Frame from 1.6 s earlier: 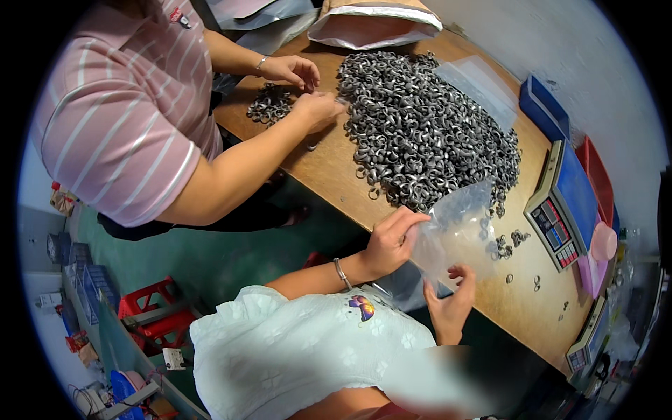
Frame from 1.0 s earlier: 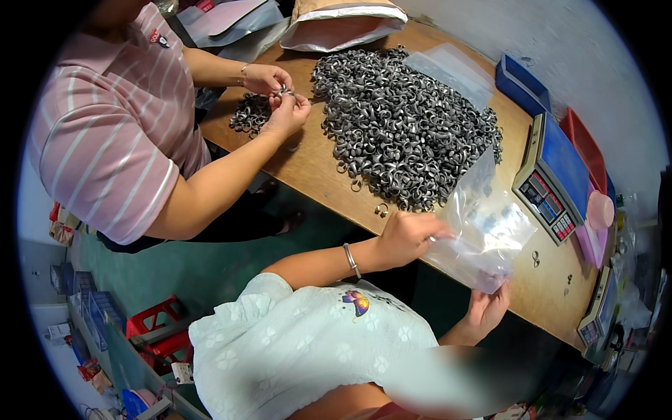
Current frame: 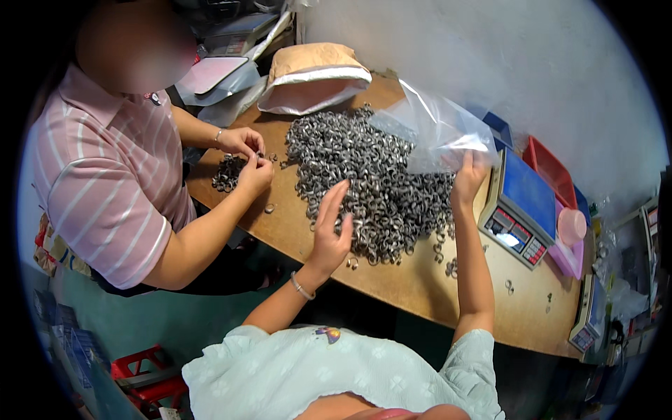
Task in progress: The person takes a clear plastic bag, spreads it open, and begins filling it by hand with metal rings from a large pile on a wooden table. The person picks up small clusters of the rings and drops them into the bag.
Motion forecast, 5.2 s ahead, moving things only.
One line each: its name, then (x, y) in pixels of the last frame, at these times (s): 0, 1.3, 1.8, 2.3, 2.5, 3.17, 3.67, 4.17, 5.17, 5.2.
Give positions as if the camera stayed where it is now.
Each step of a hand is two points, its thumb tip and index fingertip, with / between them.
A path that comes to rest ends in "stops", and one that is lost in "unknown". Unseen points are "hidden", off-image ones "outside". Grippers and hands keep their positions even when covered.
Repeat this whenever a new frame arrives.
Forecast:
clear plastic bag: (443, 132) (419, 115) (430, 116) (434, 115) (434, 115) (471, 100) (493, 171) (446, 232) (476, 117) (470, 117)
single metal ring: (269, 209) (269, 209) (269, 209) (269, 209) (269, 209) (269, 209) (269, 209) (276, 211) (290, 214) (291, 213)
left hand: (348, 217)/(347, 187) (322, 239)/(321, 228) (322, 241)/(321, 229) (321, 239)/(320, 227) (320, 238)/(318, 226) (323, 238)/(321, 226) (322, 236)/(322, 225) (285, 225)/(282, 214) (293, 220)/(288, 206) (293, 220)/(289, 206)
right hand: (468, 152)/(462, 142) (445, 125)/(441, 118) (450, 127)/(448, 124) (456, 117)/(456, 116) (455, 118)/(455, 116) (502, 124)/(498, 118) (527, 211)/(525, 199) (467, 273)/(465, 265) (489, 145)/(488, 131) (482, 139)/(480, 125)

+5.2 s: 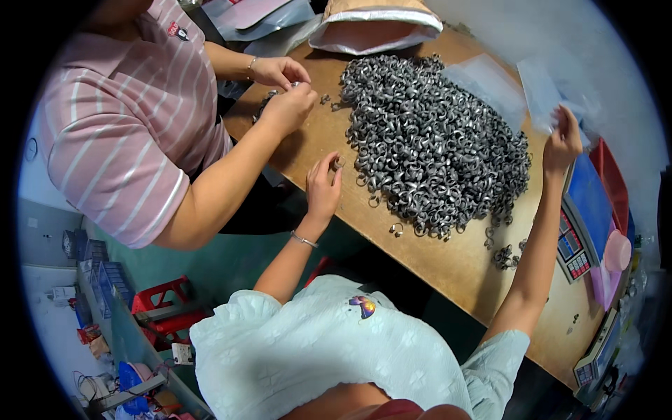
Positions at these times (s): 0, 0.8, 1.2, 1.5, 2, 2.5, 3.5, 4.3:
clear plastic bag: (552, 98) (527, 93) (527, 93) (529, 88) (497, 71) (526, 75) (537, 197) (537, 197)
single metal ring: (336, 164) (354, 194) hidden hidden hidden hidden (369, 206) (310, 174)
left hand: (339, 170)/(336, 154) (358, 197)/(363, 190) (338, 173)/(342, 164) (336, 175)/(342, 166) (336, 181)/(340, 171) (341, 178)/(339, 165) (366, 208)/(369, 193) (314, 174)/(317, 166)
right hand: (561, 127)/(562, 110) (405, 233)/(400, 205) (520, 147)/(554, 136) (515, 105)/(534, 98) (488, 94)/(495, 90) (536, 85)/(536, 81) (507, 250)/(525, 243) (393, 238)/(396, 224)

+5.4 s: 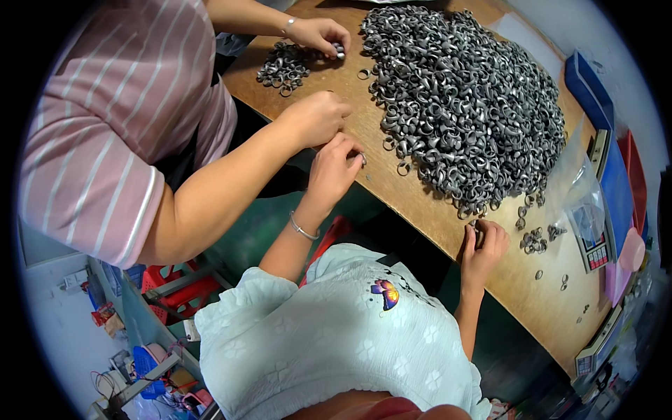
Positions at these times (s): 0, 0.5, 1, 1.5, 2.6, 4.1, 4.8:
left hand: (359, 156)/(359, 151) (371, 161)/(375, 157) (366, 152)/(373, 148) (404, 60)/(411, 58) (352, 73)/(350, 69) (423, 195)/(417, 173) (397, 182)/(402, 166)
right hand: (473, 227)/(483, 222) (409, 194)/(413, 178) (424, 209)/(427, 204) (431, 216)/(436, 212) (429, 218)/(433, 214) (473, 210)/(483, 203) (460, 209)/(465, 199)

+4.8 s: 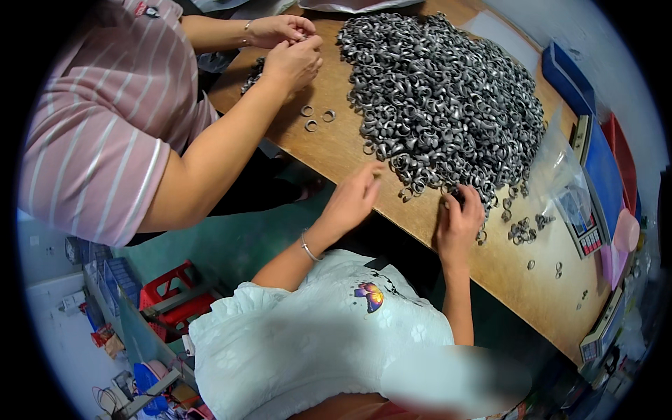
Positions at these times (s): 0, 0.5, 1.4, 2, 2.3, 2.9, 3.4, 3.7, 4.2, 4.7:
few metal rings: (315, 118) (313, 119) (295, 138) (342, 146) (343, 150) (468, 217) (550, 285) (550, 288) stops
left hand: (379, 185)/(383, 169) (317, 135)/(313, 126) (290, 128)/(301, 121) (339, 134)/(358, 126) (338, 142)/(356, 127) (435, 191)/(456, 194) (460, 236)/(477, 225) (454, 228)/(476, 199) (460, 220)/(477, 207) (461, 223)/(482, 209)
right hand: (444, 206)/(448, 196) (393, 179)/(392, 164) (323, 110)/(325, 107) (386, 153)/(386, 143) (408, 197)/(414, 173) (435, 206)/(449, 190) (536, 265)/(536, 263) (538, 277)/(547, 275) (531, 275)/(535, 273) (547, 271)/(550, 265)

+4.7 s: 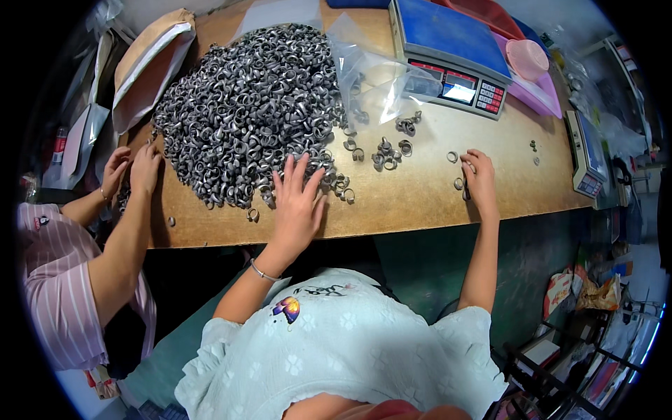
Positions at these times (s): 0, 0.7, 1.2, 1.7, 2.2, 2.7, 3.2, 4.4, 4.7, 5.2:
small cluster of metal rings: (407, 124) (410, 130) (426, 143) (428, 144) stops
handful of metal rings: (390, 154) (390, 154) (390, 154) (390, 154) (412, 152) (398, 163) (397, 175) (390, 170) (392, 161) (393, 161)
left hand: (322, 197)/(325, 172) (378, 156)/(385, 148) (367, 133)/(379, 119) (372, 137)/(383, 127) (381, 146)/(391, 128) (397, 172)/(396, 154) (391, 176)/(392, 161) (353, 169)/(362, 158) (357, 168)/(362, 160) (363, 173)/(376, 163)
right hand: (467, 160)/(467, 153) (415, 142)/(409, 119) (434, 140)/(434, 128) (410, 153)/(408, 143) (418, 144)/(412, 143) (408, 160)/(406, 154) (408, 169)/(400, 166) (394, 171)/(387, 171) (406, 183)/(402, 181) (402, 162)/(400, 154)

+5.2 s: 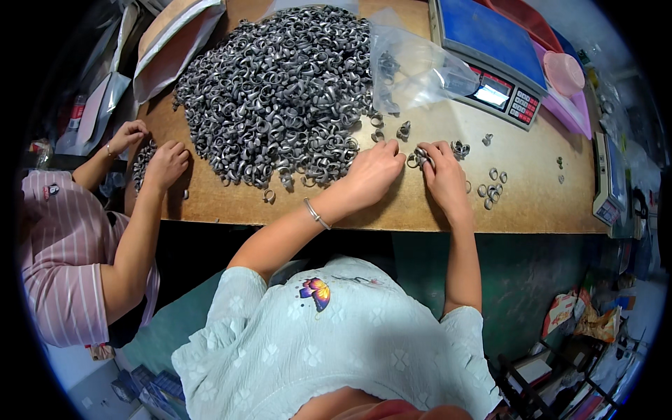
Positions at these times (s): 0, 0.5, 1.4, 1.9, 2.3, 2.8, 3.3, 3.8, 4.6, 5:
clear plastic bag: (416, 69) (416, 69) (416, 69) (416, 69) (416, 69) (419, 49) outside outside outside hidden
stack of flat plastic bags: (314, 4) (314, 4) (314, 4) (314, 4) (314, 4) (314, 4) (314, 4) (314, 4) outside outside
handful of metal rings: (419, 157) (390, 199) (373, 218) (361, 217) (356, 201) (357, 209) (338, 203) (304, 206) (294, 205) (291, 205)
left hand: (387, 166)/(401, 158) (386, 179)/(402, 185) (376, 196)/(392, 204) (365, 196)/(377, 197) (353, 185)/(368, 178) (356, 192)/(366, 190) (338, 195)/(351, 186) (306, 204)/(320, 194) (291, 211)/(306, 194) (290, 209)/(304, 192)
right hand: (428, 160)/(426, 151) (413, 195)/(407, 175) (392, 179)/(393, 165) (385, 158)/(390, 152) (372, 191)/(370, 178) (448, 23)/(451, 19) outside (336, 13)/outside outside unknown

